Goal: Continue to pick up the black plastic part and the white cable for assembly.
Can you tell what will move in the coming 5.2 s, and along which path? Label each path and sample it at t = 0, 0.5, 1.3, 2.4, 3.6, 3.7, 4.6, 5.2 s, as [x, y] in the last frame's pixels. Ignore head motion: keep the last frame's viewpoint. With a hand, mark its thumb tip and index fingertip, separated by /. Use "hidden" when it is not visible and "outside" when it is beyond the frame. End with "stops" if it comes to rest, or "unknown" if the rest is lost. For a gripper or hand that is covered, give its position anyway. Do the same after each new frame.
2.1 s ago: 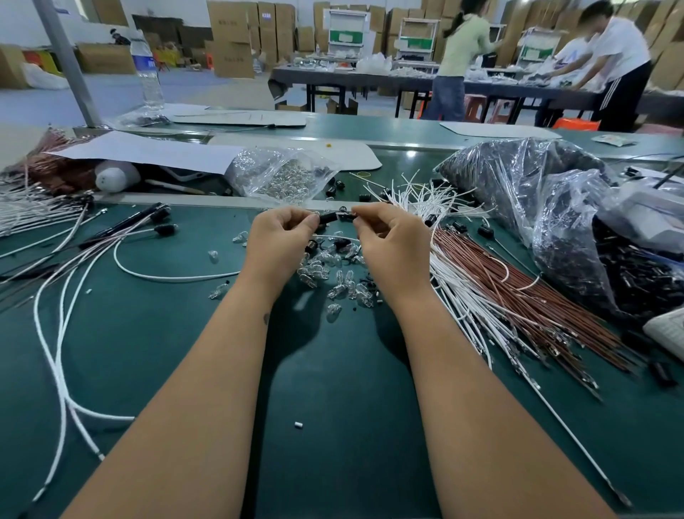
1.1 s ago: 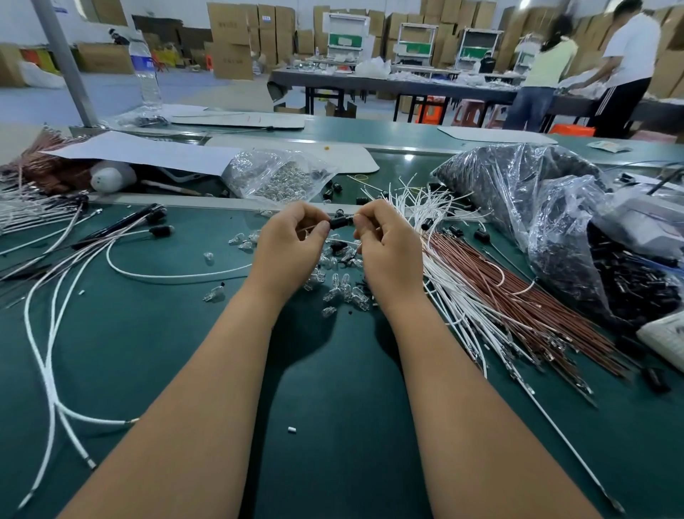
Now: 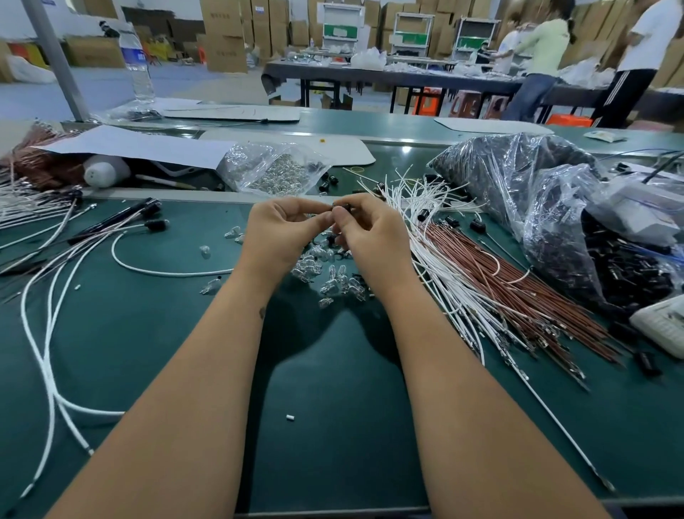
black plastic socket: [342, 211] [345, 212] [347, 242] [327, 215] [337, 221] [339, 220] [336, 219] [331, 219]
white cable: [208, 273] [214, 276] [212, 258] [196, 262] [198, 262] [195, 257] [183, 244] [161, 246]
brown wire: hidden hidden [514, 282] [458, 248] [427, 246] [419, 237] [308, 218] [269, 237]
left hand: [339, 213]/[338, 208] [328, 217]/[335, 204] [337, 237]/[342, 232] [317, 211]/[317, 214] [326, 221]/[325, 220] [314, 217]/[316, 217] stops
right hand: [336, 211]/[331, 207] [352, 209]/[343, 210] [458, 245]/[465, 235] [361, 214]/[354, 210] [339, 226]/[336, 210] [345, 221]/[342, 211] [343, 221]/[337, 215] [354, 217]/[348, 213]

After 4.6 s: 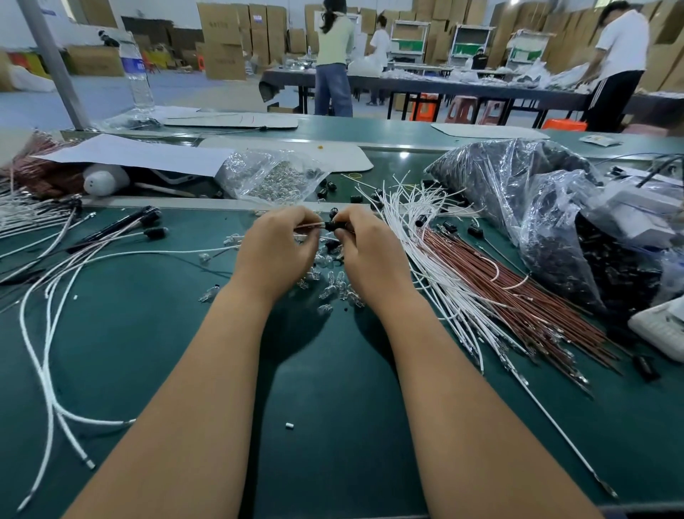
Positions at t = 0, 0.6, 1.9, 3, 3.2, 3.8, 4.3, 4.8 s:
black plastic socket: [333, 226] [329, 226] [337, 225] [311, 210] [310, 216] [327, 222] [328, 226] [330, 228]
white cable: [182, 253] [160, 255] [164, 260] [160, 261] stops
brown wire: [306, 226] [267, 244] [265, 263] [232, 282] [228, 287] [244, 272] stops
small clear plastic insert: hidden hidden hidden hidden [317, 263] [345, 220] [344, 223] [342, 226]
left hand: [314, 227]/[317, 221] [313, 228]/[316, 224] [325, 234]/[331, 235] [301, 219]/[306, 219] [300, 223]/[301, 226] [316, 229]/[320, 228] [318, 231]/[325, 232] [321, 233]/[323, 234]
right hand: [340, 228]/[334, 222] [351, 224]/[345, 221] [350, 225]/[347, 222] [318, 250]/[322, 245] [318, 257]/[316, 256] [357, 223]/[348, 216] [351, 222]/[340, 215] [345, 220]/[343, 222]

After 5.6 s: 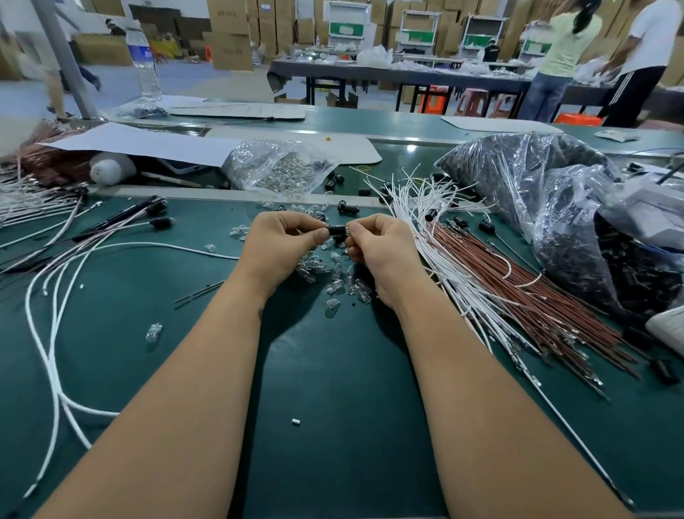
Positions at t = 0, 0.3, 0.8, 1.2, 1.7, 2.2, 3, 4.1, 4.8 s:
brown wire: [248, 270] [249, 269] [248, 268] [247, 265] [247, 266] [248, 266] [246, 268] [246, 269] [94, 285]
small clear plastic insert: [347, 230] [347, 232] [348, 231] [347, 223] [353, 217] [348, 224] [348, 225] [337, 223] hidden
left hand: [330, 234]/[331, 228] [331, 235]/[332, 230] [331, 233]/[332, 232] [329, 227]/[331, 226] [321, 221]/[330, 222] [330, 225]/[332, 225] [329, 232]/[332, 227] [327, 229]/[330, 223] [281, 182]/[284, 190]
right hand: [351, 226]/[348, 232] [350, 227]/[347, 233] [352, 224]/[349, 230] [349, 220]/[347, 222] [361, 209]/[357, 211] [349, 217]/[352, 220] [350, 221]/[350, 224] [339, 218]/[341, 223] [382, 188]/[386, 190]

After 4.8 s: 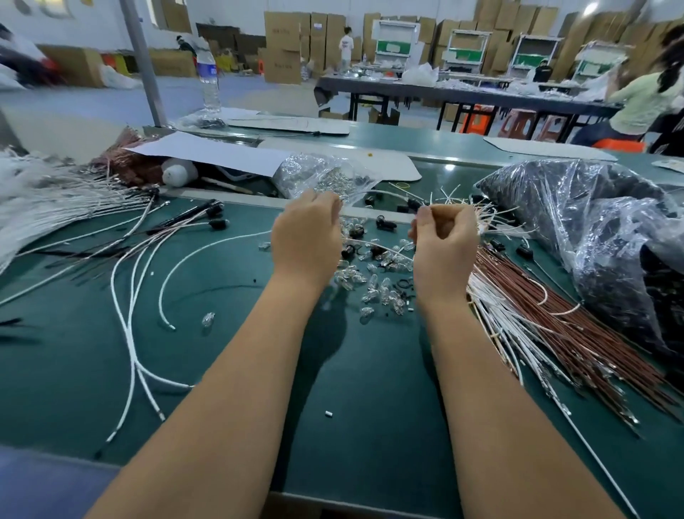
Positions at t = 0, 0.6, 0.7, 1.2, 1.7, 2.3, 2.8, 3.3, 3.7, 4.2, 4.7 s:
white cable: [219, 243] [65, 282] [69, 279] [69, 279] hidden hidden hidden hidden hidden hidden hidden
brown wire: [166, 274] [58, 276] [58, 282] [58, 282] hidden hidden hidden hidden hidden hidden hidden
black plastic socket: hidden hidden hidden hidden hidden hidden [349, 224] [362, 215] [372, 223] [377, 233] [393, 230]
white cable: hidden hidden hidden hidden [508, 306] [534, 341] [539, 351] [540, 345] [540, 344] [536, 345] [513, 324]
left hand: [330, 196]/[331, 204] [190, 219]/[192, 191] [237, 232]/[246, 207] [330, 224]/[340, 180] [356, 219]/[370, 218] [367, 218]/[371, 204] [347, 229]/[358, 213] [355, 218]/[359, 211] [369, 229]/[371, 215] [373, 243]/[375, 226] [357, 223]/[360, 223]
right hand: [423, 208]/[426, 210] [400, 235]/[394, 228] [397, 242]/[395, 225] [435, 241]/[428, 239] [465, 222]/[460, 200] [396, 235]/[388, 240] [394, 233]/[386, 227] [404, 233]/[394, 231] [406, 230]/[396, 227] [392, 236]/[389, 205] [402, 231]/[397, 223]

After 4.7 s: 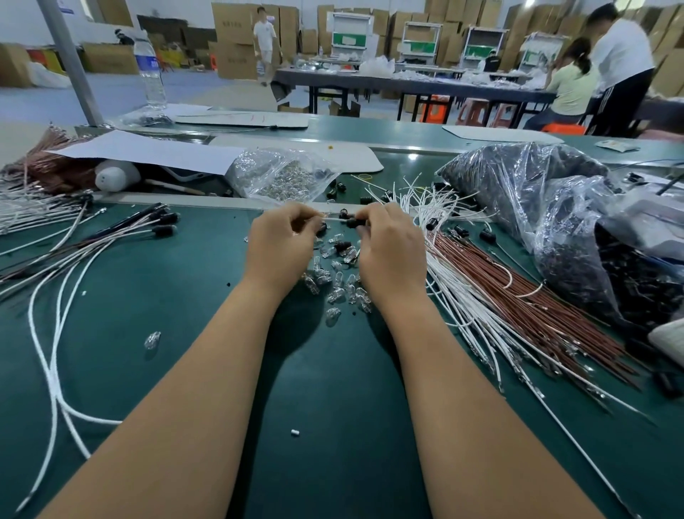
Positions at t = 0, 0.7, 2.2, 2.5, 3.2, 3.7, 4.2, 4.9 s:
black plastic socket: [355, 223] [365, 217] [334, 217] [338, 217] [348, 218] [358, 220] [352, 219] [339, 222]
white cable: [481, 310] [311, 213] [199, 244] [199, 246] [198, 248] [211, 251] [202, 243] [196, 234]
left hand: [317, 218]/[320, 217] [275, 216]/[288, 209] [322, 221]/[327, 219] [326, 220]/[332, 216] [341, 220]/[342, 221] [342, 224]/[350, 218] [334, 219]/[344, 217] [329, 216]/[329, 213]
right hand: [364, 223]/[358, 215] [387, 227]/[370, 215] [369, 209]/[365, 209] [369, 208]/[366, 207] [361, 211]/[358, 210] [362, 212]/[358, 214] [464, 235]/[460, 227] [474, 209]/[463, 191]

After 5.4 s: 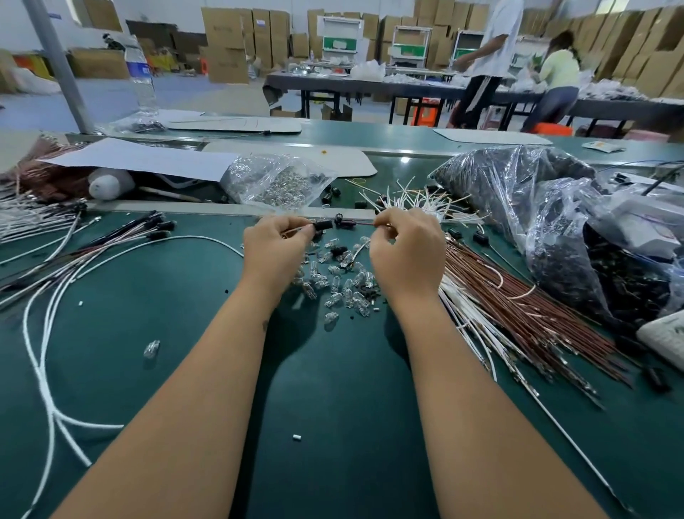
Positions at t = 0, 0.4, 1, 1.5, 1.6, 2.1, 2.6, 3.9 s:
black plastic socket: [323, 225] [331, 234] [340, 234] [365, 223] [377, 220] [341, 232] [327, 225] [339, 233]
white cable: [190, 238] [197, 238] [201, 240] [209, 241] [226, 228] [198, 253] [177, 254] [177, 256]
brown wire: [476, 270] [458, 268] [446, 267] [392, 230] [355, 218] [320, 231] [274, 246] [278, 259]
left hand: [312, 226]/[316, 227] [320, 232]/[324, 232] [328, 230]/[330, 233] [292, 219]/[290, 222] [265, 220]/[261, 218] [319, 226]/[319, 229] [308, 228]/[318, 233] [329, 240]/[331, 241]
right hand: [387, 224]/[375, 219] [374, 228]/[363, 226] [364, 234]/[351, 226] [372, 225]/[368, 218] [382, 220]/[381, 217] [346, 234]/[342, 229] [350, 231]/[357, 220] [362, 225]/[357, 224]

